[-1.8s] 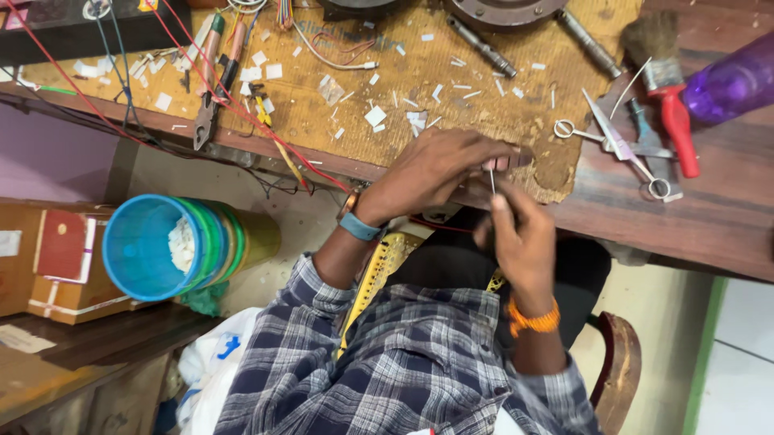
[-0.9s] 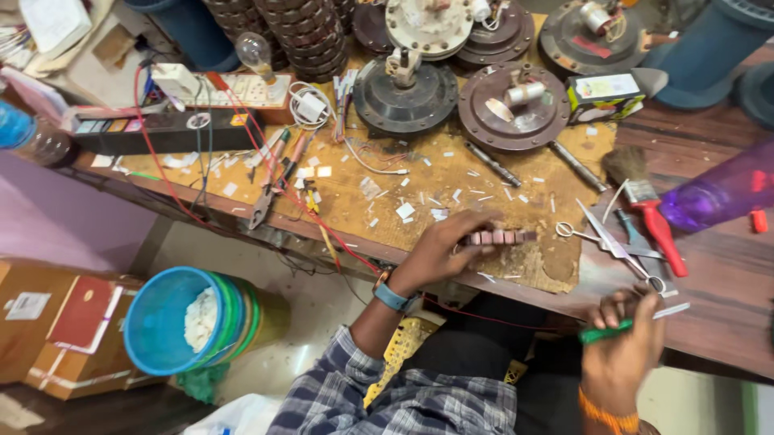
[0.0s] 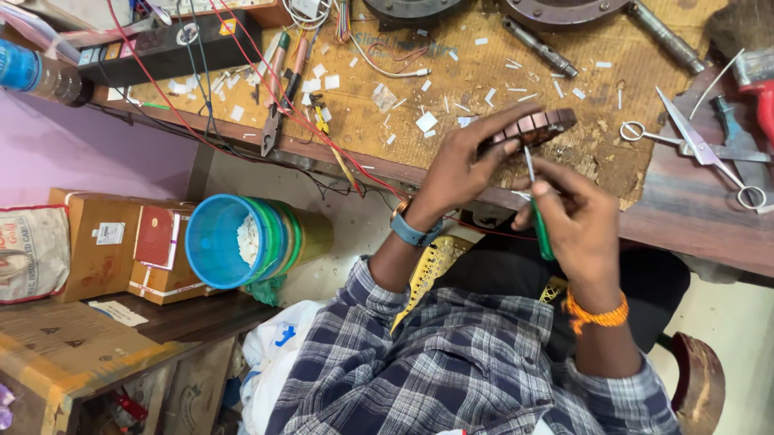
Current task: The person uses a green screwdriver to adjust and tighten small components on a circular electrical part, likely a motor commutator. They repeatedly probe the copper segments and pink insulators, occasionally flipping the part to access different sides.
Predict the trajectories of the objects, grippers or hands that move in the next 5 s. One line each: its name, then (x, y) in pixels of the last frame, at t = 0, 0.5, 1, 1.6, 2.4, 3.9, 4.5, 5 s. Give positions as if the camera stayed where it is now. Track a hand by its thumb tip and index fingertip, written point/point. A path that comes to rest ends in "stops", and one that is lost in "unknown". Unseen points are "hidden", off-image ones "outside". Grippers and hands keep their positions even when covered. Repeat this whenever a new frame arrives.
round copper-wound motor stator: (528, 129) (529, 125) (530, 131) (534, 133) (530, 130) (536, 162) (542, 130) (537, 128)
green-handled screwdriver: (538, 211) (527, 180) (527, 193) (531, 193) (531, 191) (677, 86) (658, 58) (658, 58)
left hand: (516, 145)/(529, 102) (513, 144)/(528, 106) (510, 150)/(530, 113) (522, 151)/(542, 109) (513, 145)/(533, 111) (516, 193)/(533, 109) (530, 145)/(539, 108) (528, 144)/(536, 107)
right hand: (536, 185)/(529, 162) (523, 165)/(521, 141) (521, 160)/(517, 151) (532, 171)/(531, 154) (531, 165)/(524, 148) (625, 91)/(642, 75) (571, 157)/(606, 105) (601, 108)/(597, 104)

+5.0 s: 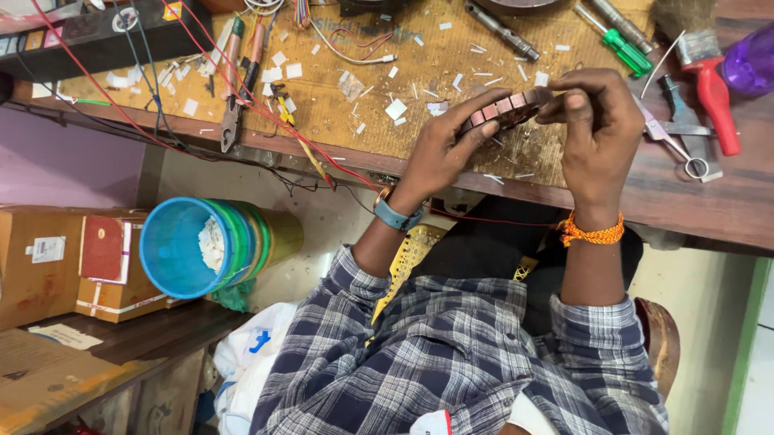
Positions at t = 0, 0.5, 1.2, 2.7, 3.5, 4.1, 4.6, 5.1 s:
round copper-wound motor stator: (505, 111) (504, 112) (507, 121) (498, 116) (492, 115) (505, 119) (515, 111) (527, 113)
left hand: (497, 128)/(502, 91) (494, 131)/(501, 92) (490, 132)/(504, 94) (482, 133)/(492, 91) (489, 146)/(491, 89) (500, 136)/(506, 98) (505, 126)/(513, 91) (503, 133)/(520, 93)
right hand: (565, 87)/(561, 84) (540, 69)/(536, 67) (579, 45)/(584, 28) (526, 139)/(530, 124) (539, 145)/(513, 115) (554, 155)/(557, 125) (542, 123)/(549, 112) (542, 119)/(551, 117)

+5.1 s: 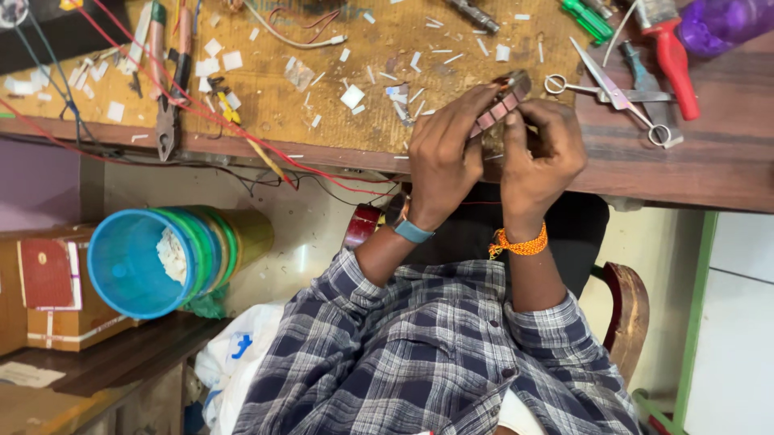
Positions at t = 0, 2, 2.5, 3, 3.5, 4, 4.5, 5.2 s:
round copper-wound motor stator: (498, 106) hidden (413, 150) (378, 112) (406, 105) (396, 105) (370, 121) (371, 132)
green-handled screwdriver: (576, 10) (576, 10) (576, 10) (576, 10) (576, 10) (576, 10) (520, 9) (551, 145)
left hand: (473, 129)/(490, 86) (449, 240)/(440, 203) (410, 170)/(411, 114) (372, 139)/(356, 64) (402, 119)/(362, 3) (395, 126)/(343, 14) (371, 142)/(361, 75) (383, 150)/(362, 93)
right hand: (514, 113)/(523, 110) (623, 367)/(615, 372) (622, 391)/(613, 379) (516, 283)/(498, 281) (532, 277)/(511, 273) (542, 255)/(534, 257) (542, 34)/(555, 7) (565, 147)/(583, 123)

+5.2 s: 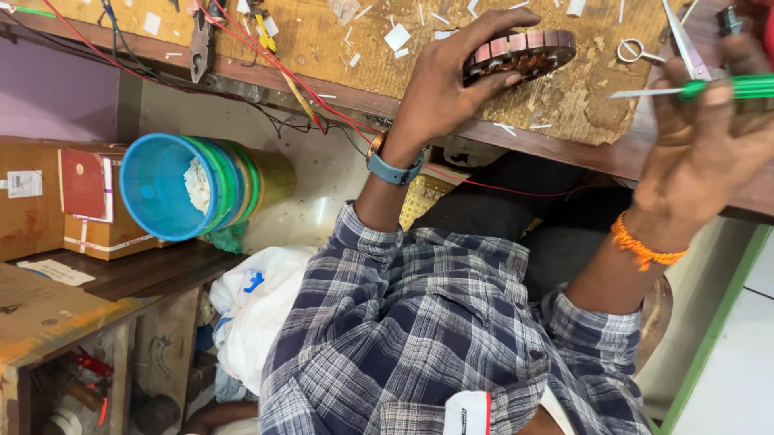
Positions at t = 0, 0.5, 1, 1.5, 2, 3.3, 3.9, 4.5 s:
round copper-wound motor stator: (519, 58) (521, 56) (523, 53) (517, 54) (529, 46) (533, 29) (538, 51) (550, 46)
green-handled screwdriver: (708, 89) (644, 33) (624, 24) (633, 81) (571, 92) (656, 200) (663, 177) (588, 110)
left hand: (521, 79)/(527, 13) (518, 75)/(526, 13) (523, 77)/(535, 13) (513, 66)/(514, 13) (528, 65)/(533, 18) (529, 46)/outside (522, 33)/(518, 7) (515, 32)/(516, 1)
right hand: (723, 93)/(741, 72) (606, 49)/outside (589, 39)/outside (618, 69)/(675, 28) (532, 60)/(559, 46) (719, 208)/(669, 199) (660, 182)/(683, 180) (573, 118)/(607, 111)

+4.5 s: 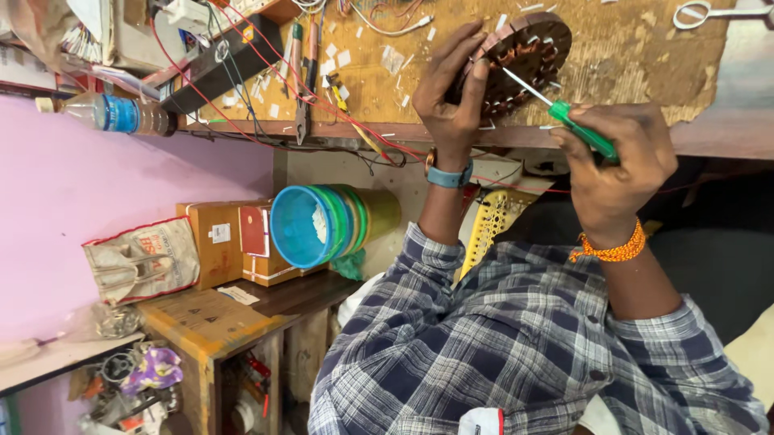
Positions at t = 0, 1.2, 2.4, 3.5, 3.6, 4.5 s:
round copper-wound motor stator: (518, 63) (519, 68) (517, 63) (501, 70) (501, 70) (498, 79)
green-handled screwdriver: (562, 114) (532, 118) (540, 123) (529, 119) (525, 120) (509, 121)
right hand: (549, 124)/(580, 110) (525, 124)/(542, 124) (534, 127)/(554, 130) (525, 126)/(543, 128) (521, 126)/(541, 128) (508, 125)/(522, 127)

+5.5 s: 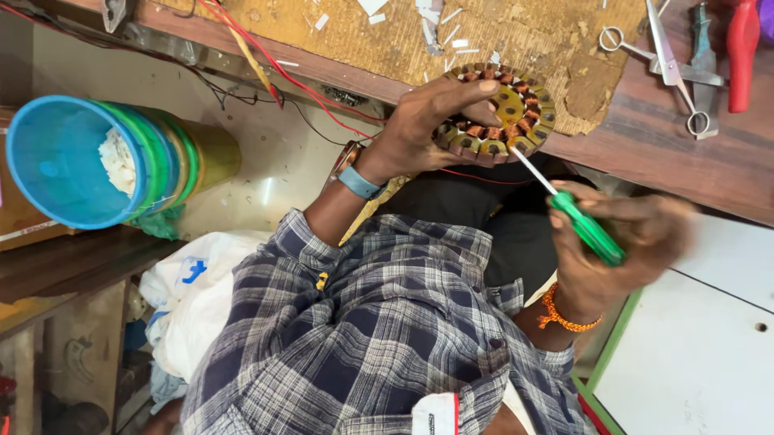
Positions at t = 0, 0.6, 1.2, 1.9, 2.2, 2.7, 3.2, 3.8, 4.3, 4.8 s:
round copper-wound motor stator: (496, 114) (500, 105) (493, 112) (499, 100) (505, 83) (506, 48) (499, 37) (507, 38) (517, 27) (513, 18)
green-handled screwdriver: (565, 204) (651, 20) (665, 14) stops
left hand: (491, 163)/(494, 86) (494, 152)/(481, 47) (490, 157)/(477, 54) (491, 149)/(480, 22) (486, 108)/(498, 44) (493, 48)/outside (483, 31)/outside (495, 35)/outside (503, 34)/outside (495, 21)/outside
right hand: (553, 201)/(668, 210) (666, 26)/(715, 0) (527, 122)/(533, 111) (565, 88)/(572, 99) (571, 48)/(580, 53) outside (541, 54)/(539, 57) (567, 55)/(581, 65) (578, 45)/(584, 62) (512, 65)/(518, 70)

